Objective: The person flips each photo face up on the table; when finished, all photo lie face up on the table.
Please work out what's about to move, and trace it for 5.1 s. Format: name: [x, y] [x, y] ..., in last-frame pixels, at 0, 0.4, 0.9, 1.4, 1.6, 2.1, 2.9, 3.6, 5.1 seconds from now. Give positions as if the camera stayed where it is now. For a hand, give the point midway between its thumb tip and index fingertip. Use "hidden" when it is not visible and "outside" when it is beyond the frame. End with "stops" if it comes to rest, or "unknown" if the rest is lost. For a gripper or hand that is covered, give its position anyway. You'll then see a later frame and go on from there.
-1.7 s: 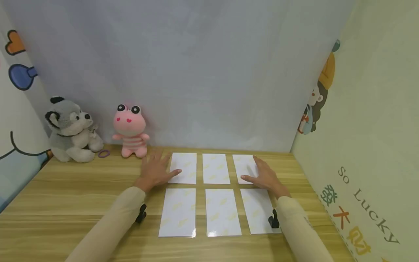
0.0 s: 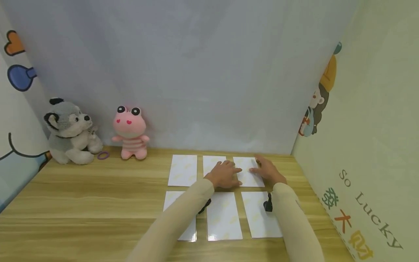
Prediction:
waterfall photo: [248, 172] [248, 172] [249, 172] [249, 170] [248, 169] [249, 168] [252, 162] [249, 156] [244, 164]
left hand: [237, 174] [238, 177] [238, 177] [238, 178] [238, 178] [238, 177] [245, 171] [247, 166] [242, 155]
right hand: [248, 160] [246, 158] [246, 158] [249, 151] [248, 148] [247, 149] [252, 142] stops

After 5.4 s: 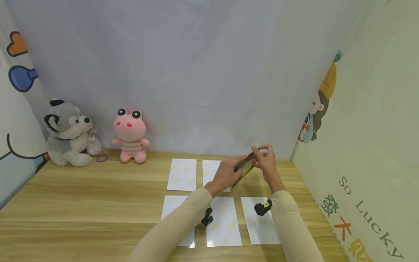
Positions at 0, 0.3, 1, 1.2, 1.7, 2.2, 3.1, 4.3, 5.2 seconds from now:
waterfall photo: [244, 168] [244, 167] [242, 159] [240, 159] [241, 163] [245, 169] [244, 178] [242, 172] [244, 172]
left hand: [240, 160] [237, 158] [231, 150] [230, 151] [226, 156] [228, 156] [233, 160] [229, 155] [231, 161]
right hand: [251, 146] [250, 147] [251, 153] [249, 154] [250, 155] [252, 156] [250, 160] [251, 173] [253, 175]

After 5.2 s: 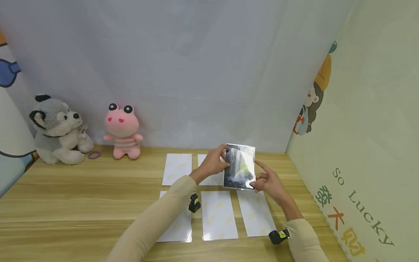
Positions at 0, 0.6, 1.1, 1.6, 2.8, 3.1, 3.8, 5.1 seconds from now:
left hand: [227, 156] [230, 163] [233, 163] [235, 166] [235, 169] [236, 169] [236, 170] [207, 170]
right hand: [248, 170] [250, 169] [253, 168] [253, 168] [250, 172] [251, 172] [251, 172] [235, 159]

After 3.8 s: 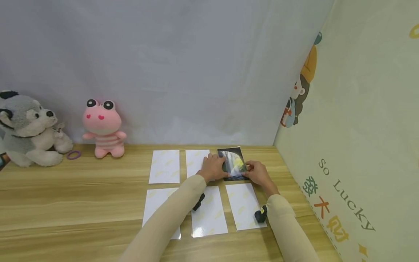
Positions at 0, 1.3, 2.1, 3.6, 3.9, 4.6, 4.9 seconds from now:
portrait photo of a woman with pink blossoms: [198, 164] [198, 164] [198, 164] [200, 163] [201, 163] [203, 157] [202, 155]
left hand: [225, 165] [196, 166] [190, 172] [191, 172] [191, 171] [206, 168] [206, 162]
right hand: [240, 167] [224, 154] [206, 151] [202, 144] [205, 143] [211, 140] [210, 138]

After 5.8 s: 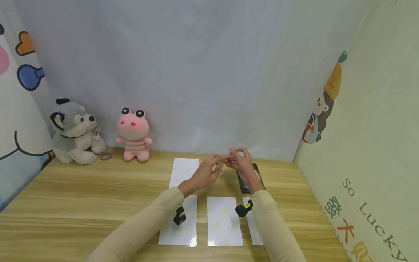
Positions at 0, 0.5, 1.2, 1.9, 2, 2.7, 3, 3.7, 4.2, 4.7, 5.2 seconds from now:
portrait photo of a woman with pink blossoms: [220, 164] [221, 165] [220, 164] [216, 163] [216, 163] [220, 167] [221, 169] [221, 175] [220, 173] [218, 170] [218, 170]
left hand: [222, 160] [221, 161] [215, 155] [206, 153] [207, 153] [210, 152] [208, 151] [213, 160] [211, 159] [208, 157] [207, 157]
right hand: [229, 148] [229, 149] [228, 153] [228, 160] [228, 160] [230, 163] [232, 162] [231, 161] [233, 159] [228, 166] [228, 170]

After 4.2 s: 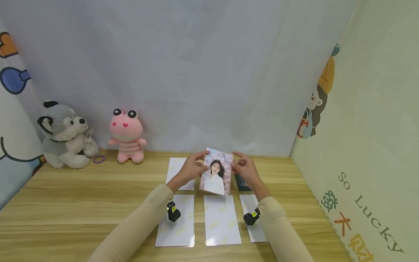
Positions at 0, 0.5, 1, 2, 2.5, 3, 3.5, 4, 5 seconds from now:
left hand: [207, 158] [204, 156] [203, 156] [204, 163] [204, 168] [204, 169] [205, 170] [200, 162] [175, 177]
right hand: [229, 157] [225, 164] [224, 168] [224, 171] [222, 172] [222, 173] [223, 172] [225, 167] [198, 159]

